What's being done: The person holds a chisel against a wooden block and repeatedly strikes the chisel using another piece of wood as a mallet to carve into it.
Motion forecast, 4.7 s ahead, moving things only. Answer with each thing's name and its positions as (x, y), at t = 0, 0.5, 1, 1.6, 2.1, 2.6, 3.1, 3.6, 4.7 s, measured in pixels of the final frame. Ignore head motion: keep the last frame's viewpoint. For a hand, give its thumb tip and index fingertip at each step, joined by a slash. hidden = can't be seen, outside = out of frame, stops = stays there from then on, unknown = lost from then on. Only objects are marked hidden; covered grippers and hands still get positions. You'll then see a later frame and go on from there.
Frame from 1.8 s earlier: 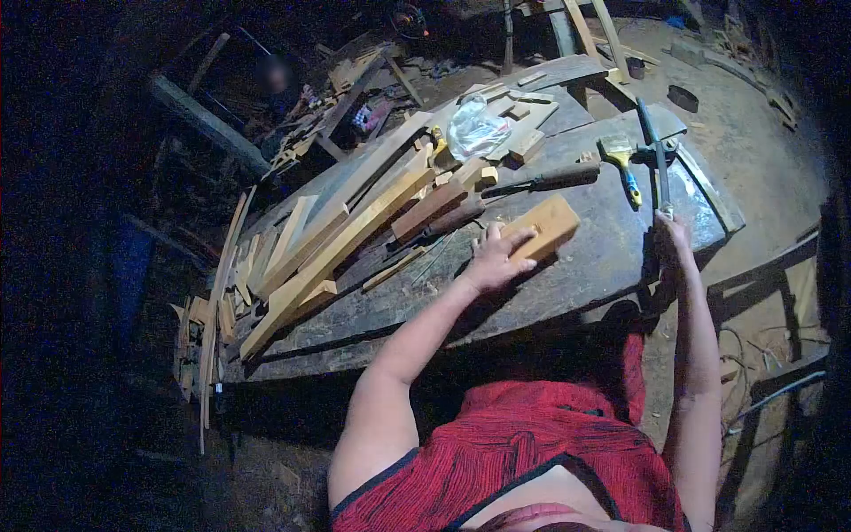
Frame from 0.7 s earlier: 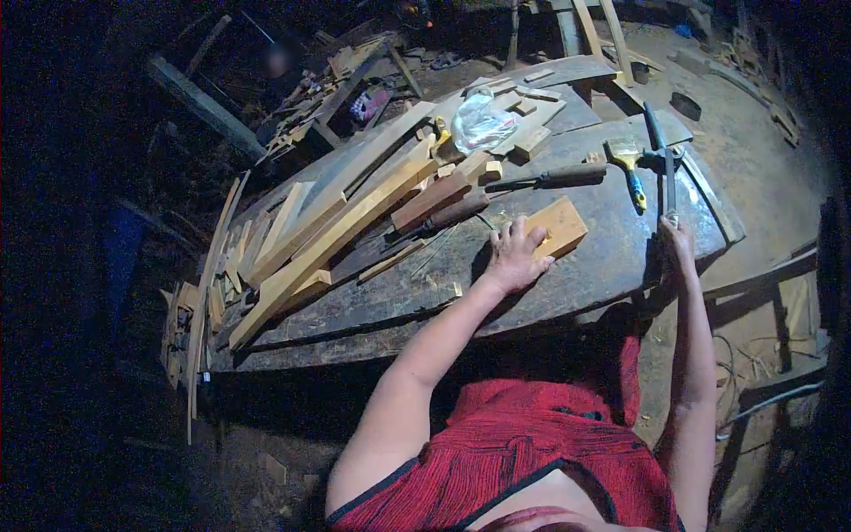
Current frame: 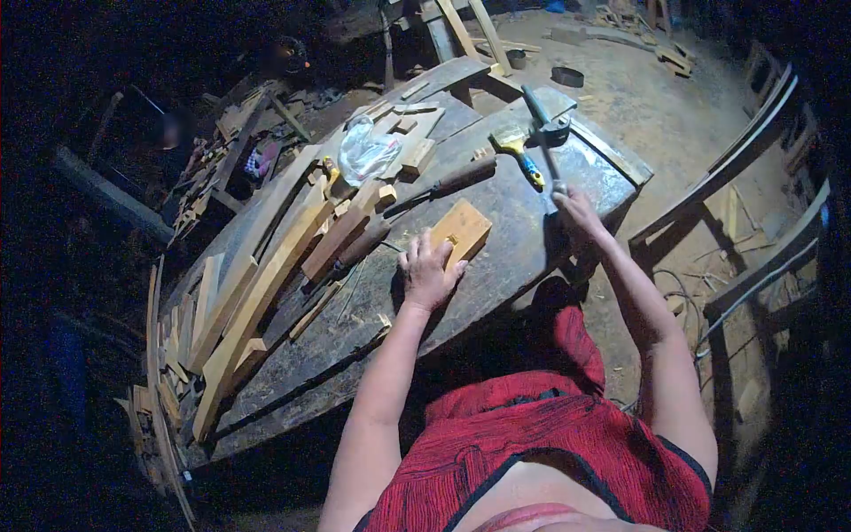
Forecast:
light wooden block with a carved hole: (455, 235) (455, 235) (455, 235) (451, 235) (452, 238) (448, 251) stops
long metal blade with a wrapped handle: (556, 180) (520, 176) (529, 190) stops
wide chisel with a dark wooden handle: (443, 186) (443, 186) (436, 189) (440, 187) (436, 205) (450, 201) stops
narrow chisel with a brown wooden handle: (350, 258) (350, 258) (350, 258) (350, 258) (350, 258) (344, 261) (341, 245) (294, 264) (383, 215)
left hand: (462, 265)/(449, 247) (462, 264)/(448, 243) (463, 264)/(446, 239) (462, 262)/(445, 238) (460, 263)/(437, 236) (378, 246)/(368, 225) (366, 234)/(361, 224) (245, 237)/(227, 242) (367, 178)/(319, 184)
right hand: (555, 195)/(555, 199) (532, 187)/(535, 177) (484, 173)/(476, 159) (488, 180)/(479, 171) (503, 209)/(495, 194) (502, 246)/(493, 216) (507, 257)/(496, 220) (487, 236)/(494, 196) (488, 260)/(490, 236)

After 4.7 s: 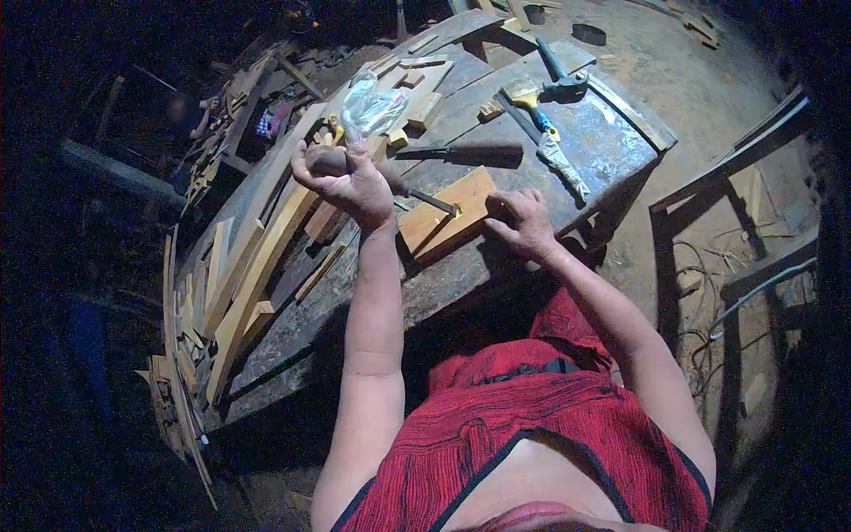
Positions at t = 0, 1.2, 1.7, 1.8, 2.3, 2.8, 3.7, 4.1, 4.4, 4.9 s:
narrow chisel with a brown wooden handle: (376, 176) (375, 184) (381, 177) (387, 177) (367, 198) (373, 190) (375, 212) (328, 236) (356, 197) (390, 180)
reddish-brown wooden stick: (328, 213) (328, 213) (328, 213) (328, 213) (328, 213) (328, 213) (322, 208) (343, 197) (288, 136) (205, 164)
left hand: (354, 138)/(305, 147) (364, 151)/(311, 156) (390, 137)/(345, 130) (411, 139)/(368, 125) (354, 165)/(333, 170) (370, 146)/(357, 157) (388, 182)/(385, 185) (358, 201)/(354, 216) (369, 165)/(367, 179) (402, 148)/(382, 146)
right hand: (493, 222)/(496, 196) (490, 224)/(494, 204) (486, 225)/(488, 205) (488, 224)/(490, 204) (490, 224)/(492, 203) (489, 224)/(491, 204) (354, 198)/(331, 187) (362, 191)/(346, 178) (325, 128)/(319, 109) (282, 134)/(260, 70)

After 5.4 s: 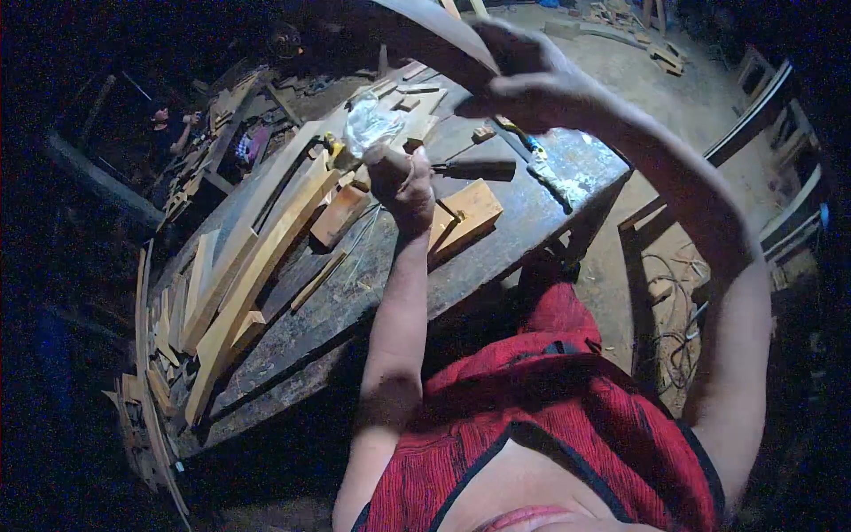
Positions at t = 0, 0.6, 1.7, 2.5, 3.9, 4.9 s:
narrow chisel with a brown wooden handle: (414, 184) (416, 175) (448, 153) (497, 160) (505, 161) (382, 192)
reddish-brown wooden stick: (445, 47) (509, 178) (542, 167) (574, 120) (696, 49) (540, 199)
left hand: (420, 155)/(407, 163) (421, 147)/(411, 154) (461, 126)/(452, 131) (521, 157)/(525, 127) (534, 146)/(525, 144) (371, 164)/(361, 168)
right hand: (473, 108)/(442, 48) (499, 206)/(496, 202) (527, 193)/(512, 195) (576, 169)/(562, 122) (634, 90)/(626, 72) (526, 231)/(533, 227)

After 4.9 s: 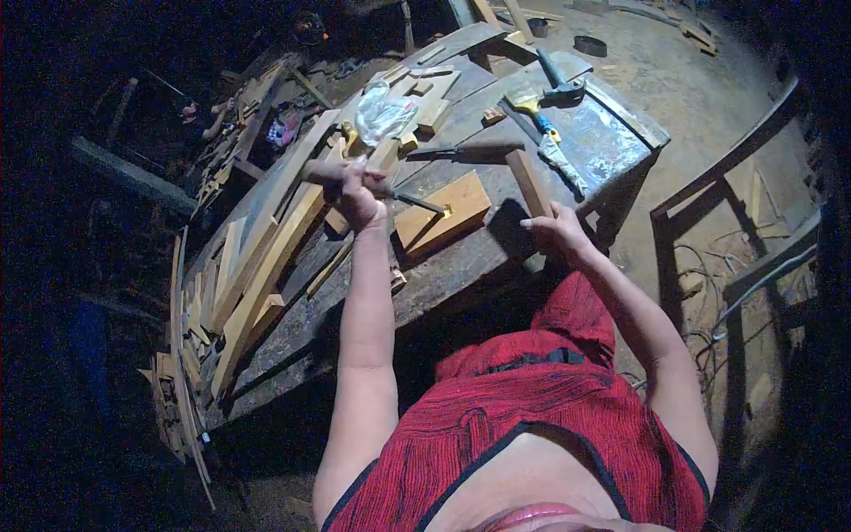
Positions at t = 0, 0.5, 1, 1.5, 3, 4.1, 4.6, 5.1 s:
narrow chisel with a brown wooden handle: (371, 186) (364, 191) (376, 176) (382, 171) (389, 165) (378, 179) (406, 160) (432, 148)
reddish-brown wooden stick: (531, 190) (528, 191) (523, 190) (298, 66) (306, 3) (493, 171) (524, 161) (517, 160)
left hand: (357, 161)/(350, 164) (354, 165)/(345, 171) (376, 147)/(370, 155) (393, 148)/(380, 145) (399, 140)/(385, 142) (384, 153)/(376, 163) (424, 140)/(413, 143) (454, 125)/(447, 135)
right hand: (526, 221)/(536, 216) (523, 223)/(533, 214) (525, 211)/(532, 217) (296, 118)/(301, 71) (313, 65)/(306, 19) (499, 200)/(497, 190) (524, 176)/(512, 176) (513, 186)/(512, 182)

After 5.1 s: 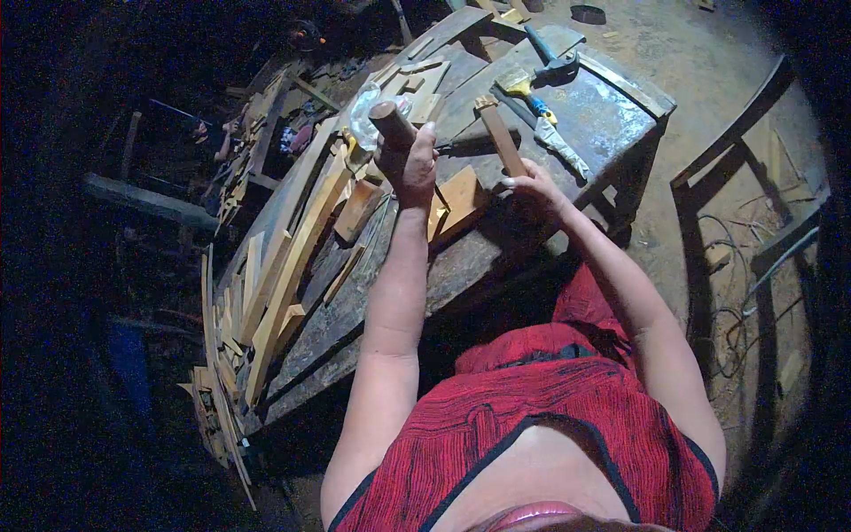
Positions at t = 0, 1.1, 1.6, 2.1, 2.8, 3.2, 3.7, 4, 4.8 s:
narrow chisel with a brown wooden handle: (410, 154) (432, 146) (438, 149) (444, 157) (352, 192) (352, 217) (344, 207) (350, 194) (370, 182)
reddish-brown wooden stick: (508, 150) outside outside (483, 108) (517, 156) (529, 172) (530, 172) (509, 166) (177, 143)
left hand: (429, 127)/(423, 139) (457, 137)/(439, 107) (465, 136)/(451, 113) (468, 145)/(451, 124) (358, 168)/(355, 174) (331, 198)/(334, 207) (342, 187)/(340, 192) (356, 171)/(353, 174) (376, 165)/(377, 168)
right hand: (506, 179)/(506, 173) (544, 34)/(533, 14) (523, 56)/(515, 13) (518, 143)/(496, 94) (512, 188)/(523, 184) (525, 186)/(532, 196) (527, 191)/(521, 189) (508, 183)/(516, 172) (190, 183)/(182, 147)

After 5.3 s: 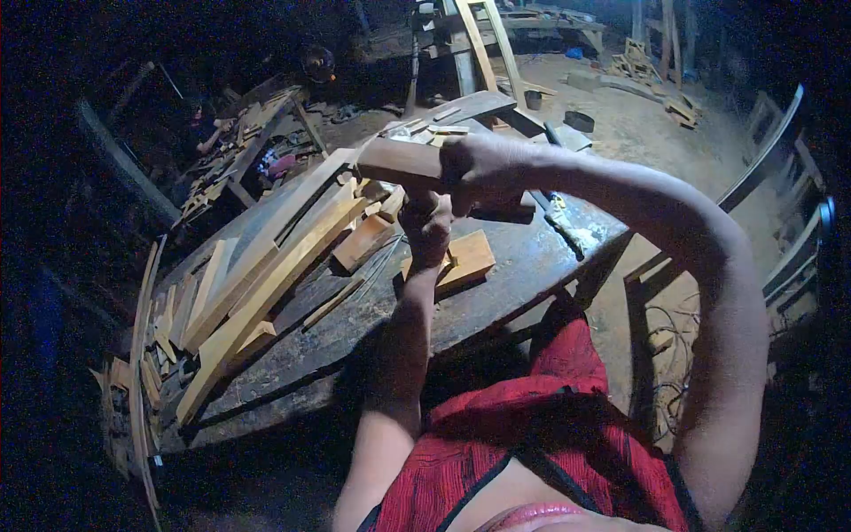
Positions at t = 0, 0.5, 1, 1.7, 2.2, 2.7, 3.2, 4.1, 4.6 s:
narrow chisel with a brown wooden handle: (429, 217) (428, 214) (405, 228) (452, 204) (478, 201) (501, 208) (504, 217) (394, 233) (390, 241)
reddish-brown wooden stick: (432, 166) (490, 150) (516, 241) (510, 239) (513, 237) (561, 191) (578, 171) (516, 234) (517, 235)
left hand: (443, 200)/(434, 194) (445, 196)/(438, 203) (410, 207)/(400, 207) (473, 186)/(462, 191) (504, 200)/(490, 198) (522, 210)/(511, 193) (527, 215)/(526, 190) (391, 212)/(381, 211) (390, 220)/(384, 223)
right hand: (455, 180)/(426, 133) (499, 193)/(491, 157) (511, 255)/(508, 258) (501, 258)/(503, 258) (506, 259)/(505, 259) (573, 225)/(570, 192) (592, 223)/(581, 175) (511, 255)/(512, 258) (512, 255)/(515, 259)

